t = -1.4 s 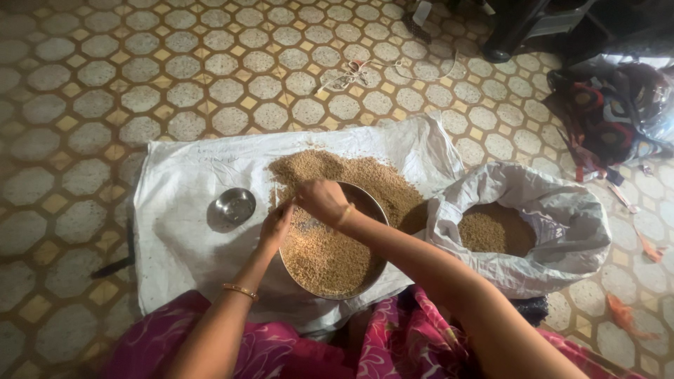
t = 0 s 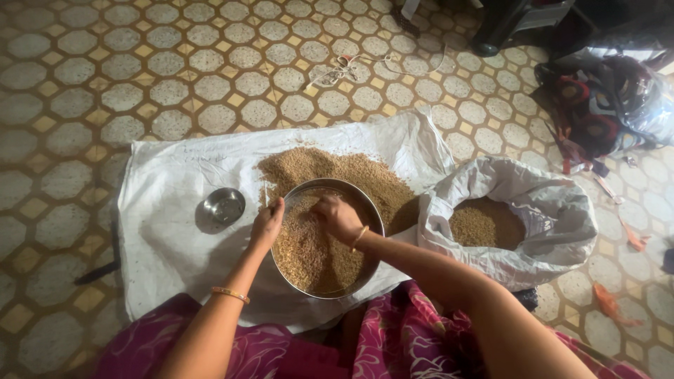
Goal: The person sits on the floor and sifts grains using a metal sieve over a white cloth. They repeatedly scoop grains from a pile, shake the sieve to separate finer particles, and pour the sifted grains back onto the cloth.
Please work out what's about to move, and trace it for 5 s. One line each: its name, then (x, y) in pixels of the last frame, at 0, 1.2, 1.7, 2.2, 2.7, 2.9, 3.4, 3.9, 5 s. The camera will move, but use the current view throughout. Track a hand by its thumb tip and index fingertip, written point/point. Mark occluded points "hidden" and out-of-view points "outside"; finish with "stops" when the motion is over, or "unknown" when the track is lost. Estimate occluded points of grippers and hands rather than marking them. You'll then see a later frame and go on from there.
round metal sieve: (326, 238) (326, 237) (326, 238) (327, 237) (322, 239) (327, 239) (328, 239) (372, 172) (561, 210)
left hand: (280, 200)/(278, 222) (281, 200)/(277, 224) (281, 200)/(278, 222) (282, 199)/(280, 222) (279, 201)/(283, 220) (280, 201)/(282, 220) (286, 204)/(282, 206) (323, 162)/(316, 161) (574, 244)/(643, 263)
right hand: (318, 213)/(312, 212) (311, 201)/(314, 202) (303, 202)/(304, 200) (297, 209)/(298, 205) (266, 168)/(269, 172) (283, 171)/(287, 175) (295, 260)/(289, 234) (447, 159)/(461, 143) (561, 214)/(565, 191)

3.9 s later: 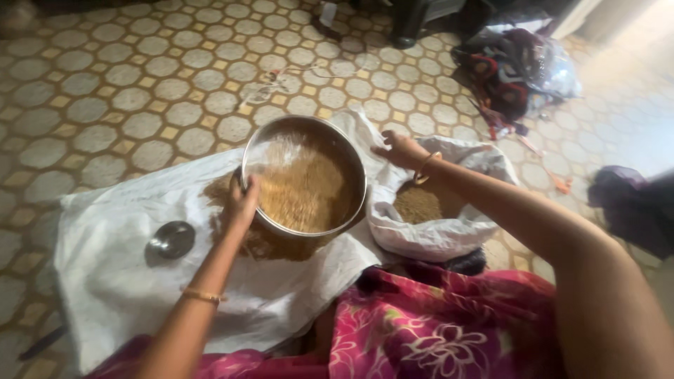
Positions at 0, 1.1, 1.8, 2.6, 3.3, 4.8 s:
round metal sieve: (304, 176) (471, 175) (334, 147) (314, 148) (271, 152) (283, 198)
left hand: (253, 176)/(249, 176) (481, 201)/(526, 203) (322, 241)/(302, 241) (229, 204)/(205, 196) (252, 177)/(245, 172) (230, 210)/(221, 207)
right hand: (370, 151)/(382, 134) (478, 180)/(478, 160) (371, 121)/(376, 140) (331, 156)/(349, 133) (287, 172)/(312, 148) (339, 150)/(318, 171)

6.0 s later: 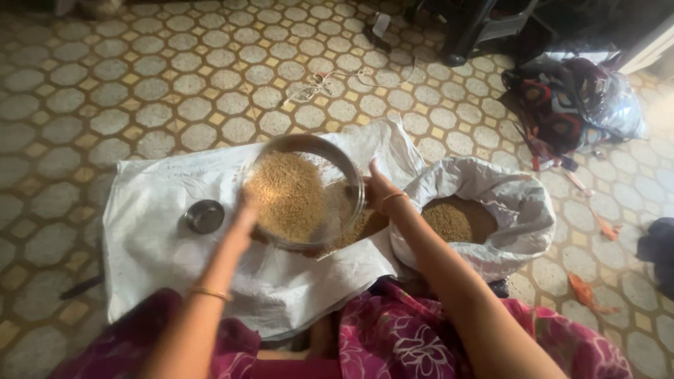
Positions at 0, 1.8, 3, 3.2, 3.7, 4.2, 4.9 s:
round metal sieve: (303, 192) (323, 205) (291, 178) (284, 202) (292, 205) (319, 214) (308, 221)
left hand: (248, 187)/(237, 184) (267, 195)/(255, 192) (238, 183)/(223, 186) (231, 189)/(231, 187) (236, 193)/(238, 199) (265, 205)/(255, 206) (260, 200)/(262, 197)
right hand: (370, 157)/(344, 176) (384, 174)/(349, 175) (329, 196)/(332, 187) (332, 187)/(328, 186) (356, 163)/(329, 186) (366, 168)/(343, 186) (364, 183)/(344, 210)

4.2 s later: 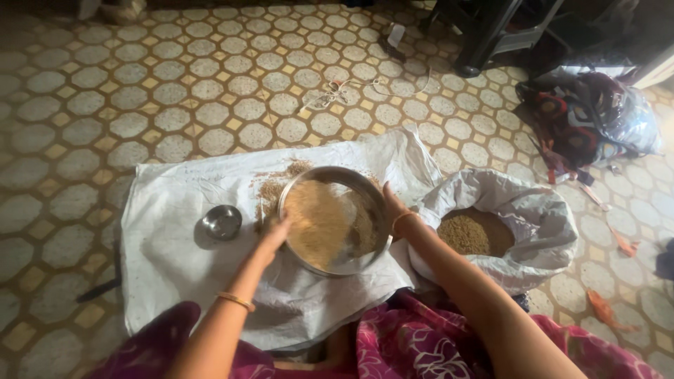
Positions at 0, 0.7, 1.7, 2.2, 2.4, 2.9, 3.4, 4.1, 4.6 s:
round metal sieve: (335, 220) (325, 227) (327, 231) (327, 229) (327, 232) stops
left hand: (282, 210)/(270, 209) (278, 204)/(278, 201) (284, 205)/(284, 193) stops
right hand: (385, 175)/(360, 193) (382, 191)/(360, 217) (309, 285)/(297, 278) (290, 248)/(275, 246) (296, 216)/(293, 215) (332, 201)/(328, 201) (304, 258)/(299, 265) (288, 243)/(283, 244) (316, 202)/(308, 202)

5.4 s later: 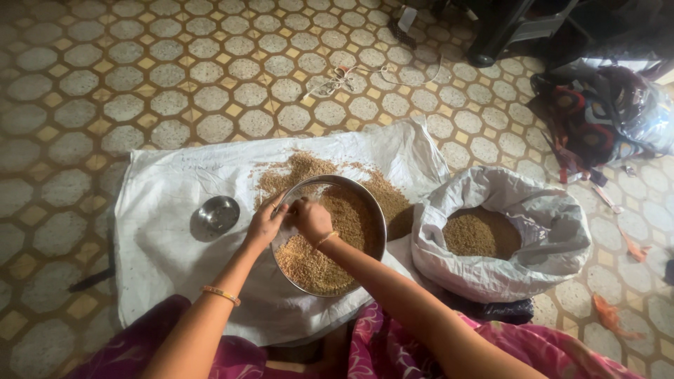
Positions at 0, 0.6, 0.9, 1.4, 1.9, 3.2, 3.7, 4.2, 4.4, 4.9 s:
round metal sieve: (329, 235) (329, 235) (330, 234) (329, 236) (331, 236) (333, 232) (328, 233) (324, 235) (338, 225) (326, 211)
left hand: (287, 206)/(285, 190) (287, 205)/(286, 192) (286, 207)/(284, 192) (285, 207)/(283, 191) (289, 209)/(287, 191) (285, 216)/(281, 200) (289, 202)/(283, 195) (292, 186)/(290, 199) (294, 196)/(290, 201) (280, 203)/(268, 198)
right hand: (289, 213)/(295, 215) (323, 177)/(326, 181) (280, 171)/(283, 180) (294, 168)/(301, 176) (299, 259)/(292, 266) (374, 225)/(376, 230) (345, 179)/(340, 178) (344, 183)/(340, 182) (359, 186)/(355, 182) (365, 212)/(366, 212)

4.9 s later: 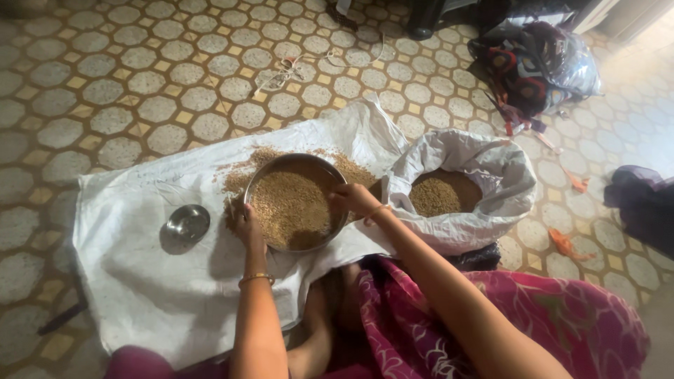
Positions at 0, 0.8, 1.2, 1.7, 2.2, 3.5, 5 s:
round metal sieve: (296, 203) (305, 208) (306, 210) (306, 210) (309, 206) (307, 219) (307, 219)
left hand: (248, 204)/(236, 201) (260, 195)/(258, 192) (260, 199)/(254, 193) (261, 199)/(257, 195) (259, 192)/(255, 184) (260, 197)/(259, 187) (261, 195)/(261, 185)
right hand: (333, 197)/(333, 198) (313, 217)/(303, 215) (311, 235)/(314, 246) (318, 238)/(313, 239) (317, 198)/(311, 201) (294, 242)/(289, 247) (310, 245)/(307, 249)

